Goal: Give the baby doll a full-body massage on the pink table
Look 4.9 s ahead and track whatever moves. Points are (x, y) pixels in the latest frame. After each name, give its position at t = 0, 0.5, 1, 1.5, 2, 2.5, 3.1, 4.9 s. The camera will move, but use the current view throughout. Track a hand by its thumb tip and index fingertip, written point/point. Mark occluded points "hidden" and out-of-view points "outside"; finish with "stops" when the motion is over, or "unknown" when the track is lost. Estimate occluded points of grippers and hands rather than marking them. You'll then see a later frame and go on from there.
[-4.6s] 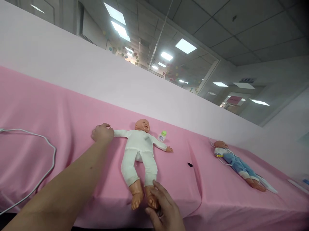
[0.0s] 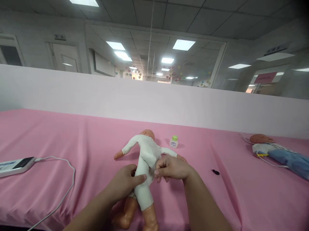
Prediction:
left hand: (147, 178)/(144, 178) (136, 162)/(134, 166) (137, 159)/(133, 163) (134, 165)/(130, 164) (145, 166)/(147, 155) (144, 161)/(146, 150) (144, 155)/(146, 148) unknown
right hand: (154, 174)/(159, 179) (142, 176)/(143, 181) (148, 183)/(154, 180) (151, 160)/(152, 162) (146, 169)/(146, 156) (143, 168)/(148, 149) (145, 160)/(149, 148) (153, 158)/(153, 146)

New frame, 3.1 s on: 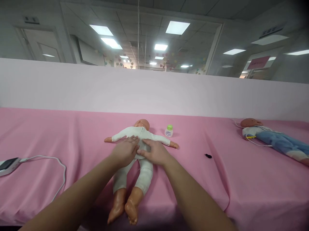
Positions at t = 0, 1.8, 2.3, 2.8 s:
right hand: (138, 152)/(142, 140) (146, 149)/(146, 137) (145, 148)/(146, 136) (141, 142)/(147, 135)

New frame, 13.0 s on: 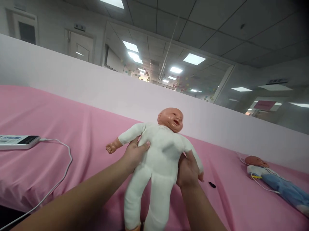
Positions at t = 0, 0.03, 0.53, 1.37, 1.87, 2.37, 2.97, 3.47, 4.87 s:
baby doll in white outfit: (159, 162) (158, 159) (151, 157) (150, 162) stops
left hand: (151, 142)/(147, 134) (151, 140)/(147, 132) (147, 147)/(145, 142) (143, 151)/(138, 156) (149, 132)/(147, 134) (150, 132)/(151, 133) (154, 135)/(151, 133) stops
right hand: (186, 149)/(173, 143) (184, 145)/(171, 140) (158, 150)/(158, 147) (156, 154)/(160, 162) (166, 143)/(166, 143) unknown

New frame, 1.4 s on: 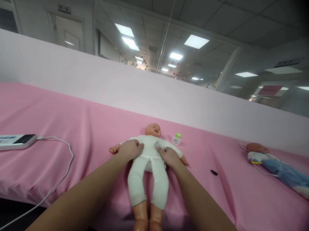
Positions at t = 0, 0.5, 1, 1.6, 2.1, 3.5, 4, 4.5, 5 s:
left hand: (143, 144)/(139, 149) (149, 125)/(147, 127) (150, 124)/(151, 126) (154, 128)/(151, 126) (151, 127)/(150, 126) stops
right hand: (157, 146)/(162, 153) (167, 135)/(167, 135) unknown

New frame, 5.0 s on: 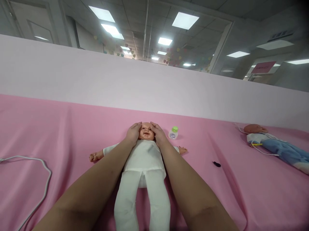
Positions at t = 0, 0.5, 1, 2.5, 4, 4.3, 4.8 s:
left hand: (142, 125)/(143, 123) (147, 126)/(144, 124) (143, 125)/(143, 123) (142, 126)/(142, 123) (143, 134)/(141, 126) (141, 130)/(141, 127) (146, 136)/(143, 127)
right hand: (150, 127)/(151, 123) (149, 127)/(151, 124) (151, 126)/(151, 123) (152, 124)/(150, 123) (150, 135)/(149, 131) (154, 132)/(150, 133) (148, 137)/(152, 132)

